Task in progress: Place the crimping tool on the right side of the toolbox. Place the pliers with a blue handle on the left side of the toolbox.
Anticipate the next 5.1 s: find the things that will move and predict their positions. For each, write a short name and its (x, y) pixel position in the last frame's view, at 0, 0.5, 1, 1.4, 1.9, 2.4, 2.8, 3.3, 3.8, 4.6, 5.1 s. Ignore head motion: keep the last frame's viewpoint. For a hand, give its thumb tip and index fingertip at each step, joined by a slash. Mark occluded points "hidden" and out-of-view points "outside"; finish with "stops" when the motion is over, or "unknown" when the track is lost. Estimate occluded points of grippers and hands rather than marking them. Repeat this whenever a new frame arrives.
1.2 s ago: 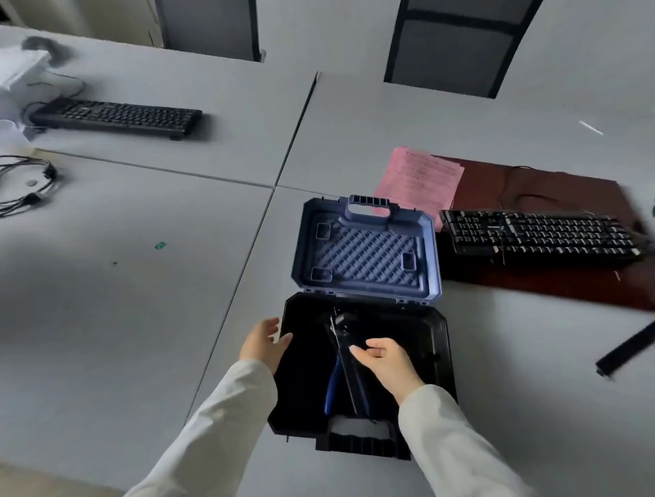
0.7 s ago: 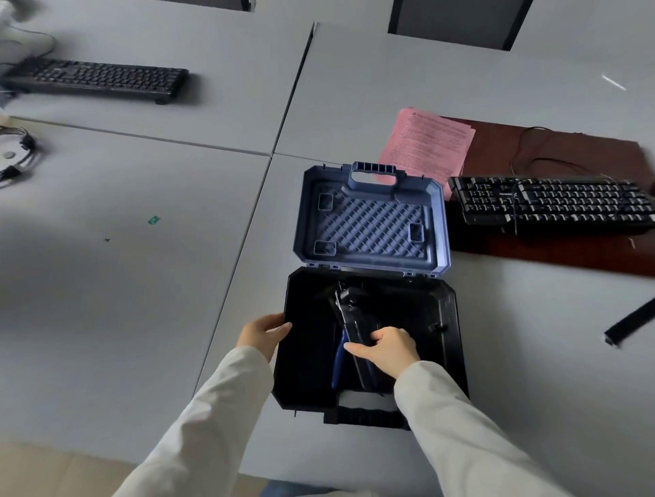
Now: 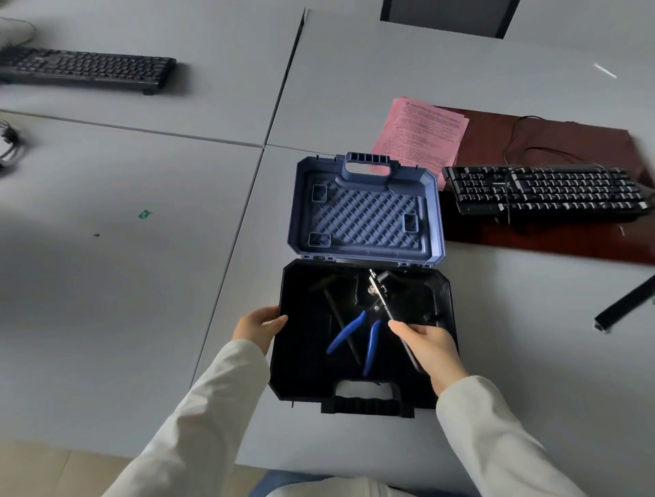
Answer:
black-handled metal crimping tool: (394, 318) (417, 329) (410, 329) stops
blue-handled pliers: (362, 328) (362, 328) (362, 328) (362, 328) (362, 328) (369, 326) (364, 325) (360, 323) (358, 323) (351, 326) (344, 335)
right hand: (388, 325)/(392, 334) (408, 345)/(439, 337) (399, 338)/(427, 346) (398, 336)/(430, 340) (361, 320)/(391, 321) (330, 338)/(378, 343) (330, 329)/(379, 344) (323, 331)/(372, 346) (328, 334)/(373, 336) (321, 333)/(370, 344) (318, 328)/(331, 344)

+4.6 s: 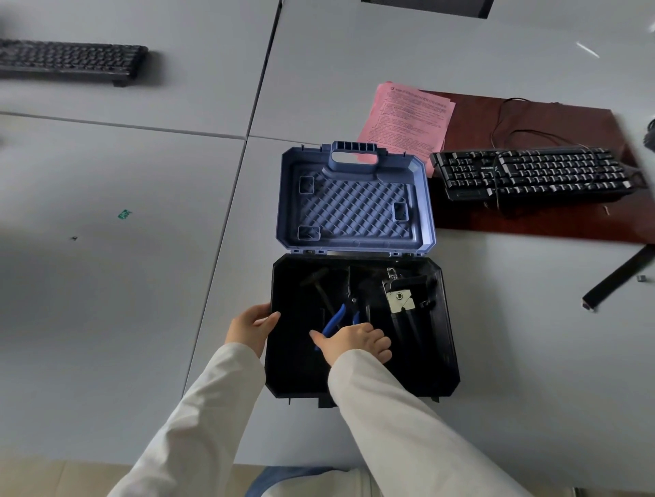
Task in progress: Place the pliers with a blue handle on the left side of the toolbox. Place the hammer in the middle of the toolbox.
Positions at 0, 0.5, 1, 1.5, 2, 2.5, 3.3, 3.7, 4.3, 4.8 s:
blue-handled pliers: (344, 320) (338, 329) (316, 323) (302, 324) (300, 326) stops
small dark hammer: (327, 301) (327, 301) (327, 301) (327, 301) (327, 301) (327, 301) (327, 301) (327, 301) (329, 306) (335, 313)
right hand: (314, 327)/(364, 335) (311, 322)/(325, 337) (302, 307)/(309, 322) (274, 332)/(302, 333) (278, 340)/(324, 329) (280, 343)/(320, 320) (274, 363)/(279, 341) (334, 335)/(349, 323) (344, 333)/(348, 333) (351, 331)/(354, 335)

